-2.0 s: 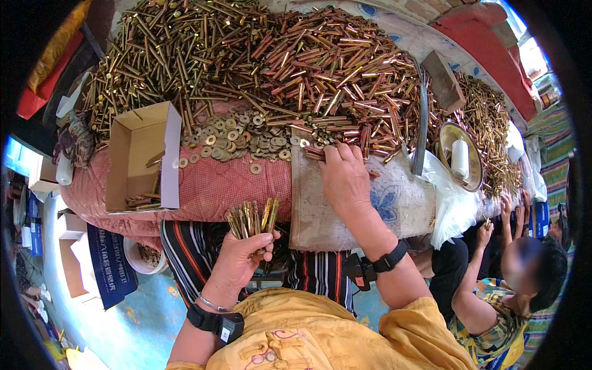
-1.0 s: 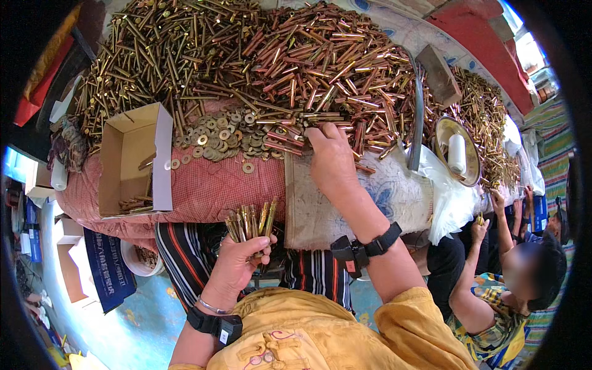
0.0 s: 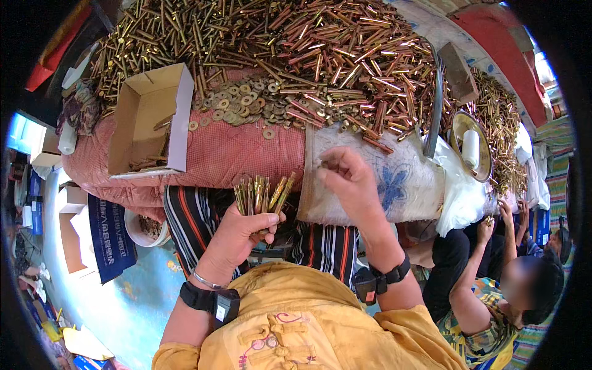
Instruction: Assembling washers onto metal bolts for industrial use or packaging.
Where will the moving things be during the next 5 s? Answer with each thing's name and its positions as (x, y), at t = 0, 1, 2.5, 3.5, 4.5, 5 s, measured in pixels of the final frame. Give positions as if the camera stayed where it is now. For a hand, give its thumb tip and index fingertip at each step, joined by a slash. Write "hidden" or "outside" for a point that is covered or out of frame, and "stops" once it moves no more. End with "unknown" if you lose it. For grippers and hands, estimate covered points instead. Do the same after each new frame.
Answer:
bunch of brass-colored bolts: (261, 199) (255, 252) (255, 254) (259, 246) (257, 227) (249, 220)
small metal nut: (323, 165) (295, 238) hidden hidden hidden hidden
small metal nut: hidden hidden hidden hidden (345, 128) (317, 175)
left hand: (275, 214)/(277, 206) (266, 270)/(265, 257) (267, 270)/(263, 259) (269, 264)/(264, 252) (265, 240)/(263, 237) (263, 229)/(262, 225)
right hand: (321, 170)/(323, 162) (300, 237)/(295, 229) (289, 234)/(292, 238) (288, 229)/(291, 232) (349, 134)/(352, 129) (316, 193)/(317, 184)

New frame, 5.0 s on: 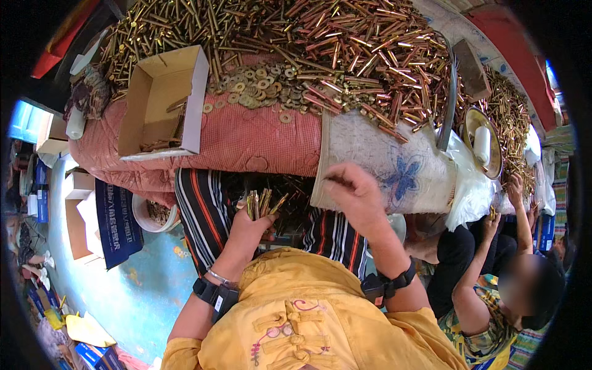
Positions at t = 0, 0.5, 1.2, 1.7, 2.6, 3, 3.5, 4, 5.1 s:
bunch of brass-colored bolts: (260, 205) (262, 221) (266, 226) (269, 225) (267, 223) (266, 222) (261, 208) (262, 198) (271, 225)
small metal nut: (331, 161) (301, 208) (301, 219) (303, 219) (300, 219) (299, 211) (299, 202) hidden hidden
small metal nut: hidden hidden hidden hidden hidden hidden hidden (345, 109) (301, 212)
left hand: (274, 215)/(273, 211) (276, 232)/(276, 229) (278, 240)/(276, 231) (279, 239)/(277, 231) unknown
right hand: (330, 179)/(331, 170) (303, 208)/(300, 201) (302, 216)/(302, 215) (298, 209)/(301, 213) (299, 210)/(300, 212) (296, 210)/(299, 215) (348, 144)/(350, 139) (348, 111)/(354, 106) (304, 212)/(299, 203)

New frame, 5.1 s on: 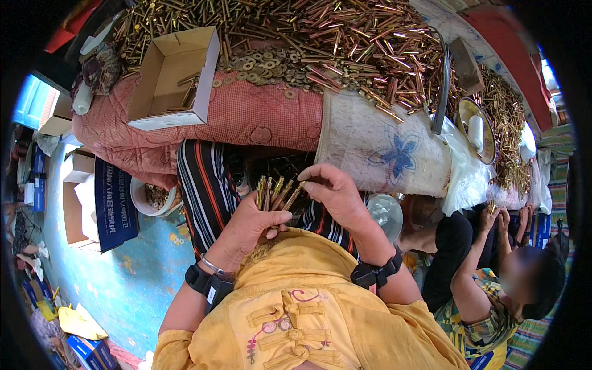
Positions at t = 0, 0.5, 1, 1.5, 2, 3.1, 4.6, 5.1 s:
bunch of brass-colored bolts: (273, 195) (276, 196) (277, 197) (277, 196) (273, 191) (267, 174) (271, 193) (272, 194)
small metal nut: hidden hidden hidden hidden hidden (316, 154) (304, 187) hidden
left hand: (290, 213)/(284, 199) (290, 214)/(282, 200) (291, 215)/(283, 201) (291, 212)/(283, 198) (286, 206)/(281, 195) (280, 182)/(280, 175) (288, 207)/(278, 198) (287, 208)/(277, 201)
right hand: (306, 184)/(301, 175) (302, 184)/(303, 183) (302, 185)/(304, 190) (301, 182)/(303, 187) (321, 157)/(326, 157) (325, 154)/(322, 147) (305, 185)/(303, 181) (299, 184)/(301, 188)

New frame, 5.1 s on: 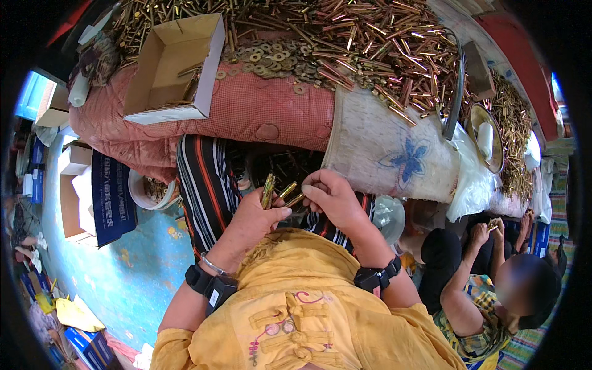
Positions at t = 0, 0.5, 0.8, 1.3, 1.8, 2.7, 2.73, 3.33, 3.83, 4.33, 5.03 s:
bunch of brass-colored bolts: (276, 194) (275, 194) (273, 191) (280, 180) (273, 173) (275, 188) stops
small metal nut: hidden hidden hidden hidden hidden (309, 174) (309, 174) (310, 184) (309, 187) stops
left hand: (291, 209)/(281, 201) (290, 208)/(280, 202) (290, 205)/(280, 201) (289, 192)/(285, 186) (290, 181)/(289, 180) (290, 197)/(286, 194) (291, 198)/(287, 195) (293, 200)/(287, 200) stops
right hand: (304, 185)/(306, 188) (303, 186)/(306, 189) (303, 183)/(306, 187) (350, 134)/(353, 131) (373, 91)/(371, 82) (316, 170)/(312, 167) (315, 170)/(311, 168) (312, 173)/(311, 174) (308, 172)/(311, 179) stops

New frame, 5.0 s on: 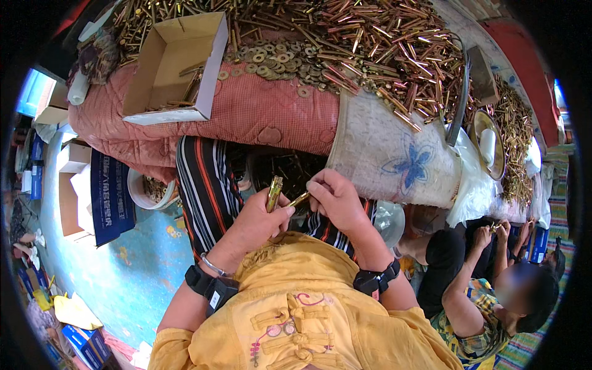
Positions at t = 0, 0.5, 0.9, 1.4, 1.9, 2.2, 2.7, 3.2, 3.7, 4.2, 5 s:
bunch of brass-colored bolts: (276, 195) (273, 183) (272, 179) (273, 183) (282, 190) (281, 197) (279, 199) (278, 198) (279, 199) (276, 195) (277, 184)
small metal nut: (308, 194) (301, 176) hidden hidden hidden hidden hidden hidden hidden hidden hidden
small metal nut: hidden hidden hidden hidden (322, 168) (309, 183) (310, 192) hidden hidden hidden (299, 178)
left hand: (293, 207)/(286, 206) (285, 193)/(286, 192) (287, 188)/(290, 181) (285, 190)/(288, 188) (295, 201)/(294, 196) (299, 211)/(295, 201) (296, 214)/(289, 210) (294, 216)/(286, 210) (293, 215)/(286, 210) (293, 212)/(285, 207) (287, 194)/(287, 191)
right hand: (309, 180)/(311, 188) (366, 133)/(368, 129) (389, 116)/(389, 104) (379, 103)/(384, 96) (326, 173)/(322, 162) (313, 183)/(310, 174) (313, 189)/(310, 184) (305, 189)/(309, 190) (304, 188)/(307, 192) (306, 185)/(306, 189) (375, 135)/(377, 132)

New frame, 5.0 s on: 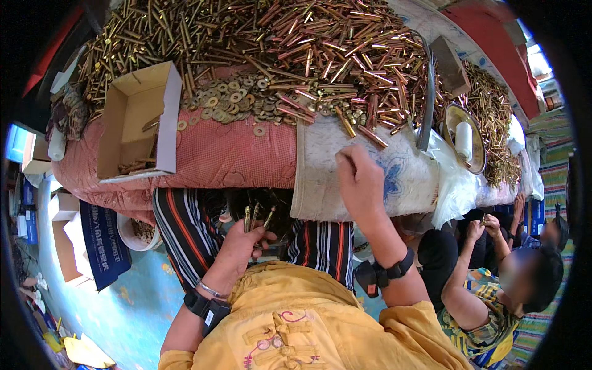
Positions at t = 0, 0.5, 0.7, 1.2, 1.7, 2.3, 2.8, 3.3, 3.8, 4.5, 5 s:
bunch of brass-colored bolts: (253, 218) (247, 213) (249, 212) (255, 222) (256, 233) (259, 239) (260, 237) (256, 235) (250, 237) (247, 226) (239, 214)
small metal nut: hidden hidden (352, 124) (293, 209) (284, 220) hidden hidden hidden hidden (271, 217) hidden
left hand: (263, 227)/(264, 224) (258, 218)/(262, 211) (258, 215)/(264, 215) (265, 226)/(269, 225) (270, 240)/(276, 239) (272, 247)/(274, 246) (271, 246)/(272, 244) (269, 244)/(270, 242) (262, 245)/(263, 243) (259, 233)/(264, 231) (257, 217)/(261, 211)
right hand: (338, 159)/(340, 155) (358, 126)/(361, 123) (355, 127)/(360, 122) (297, 207)/(299, 201) (287, 221)/(284, 213) (286, 225)/(288, 224) (281, 225)/(285, 227) (277, 222)/(279, 225) (272, 222)/(278, 224) (294, 210)/(300, 210) (366, 131)/(370, 129)

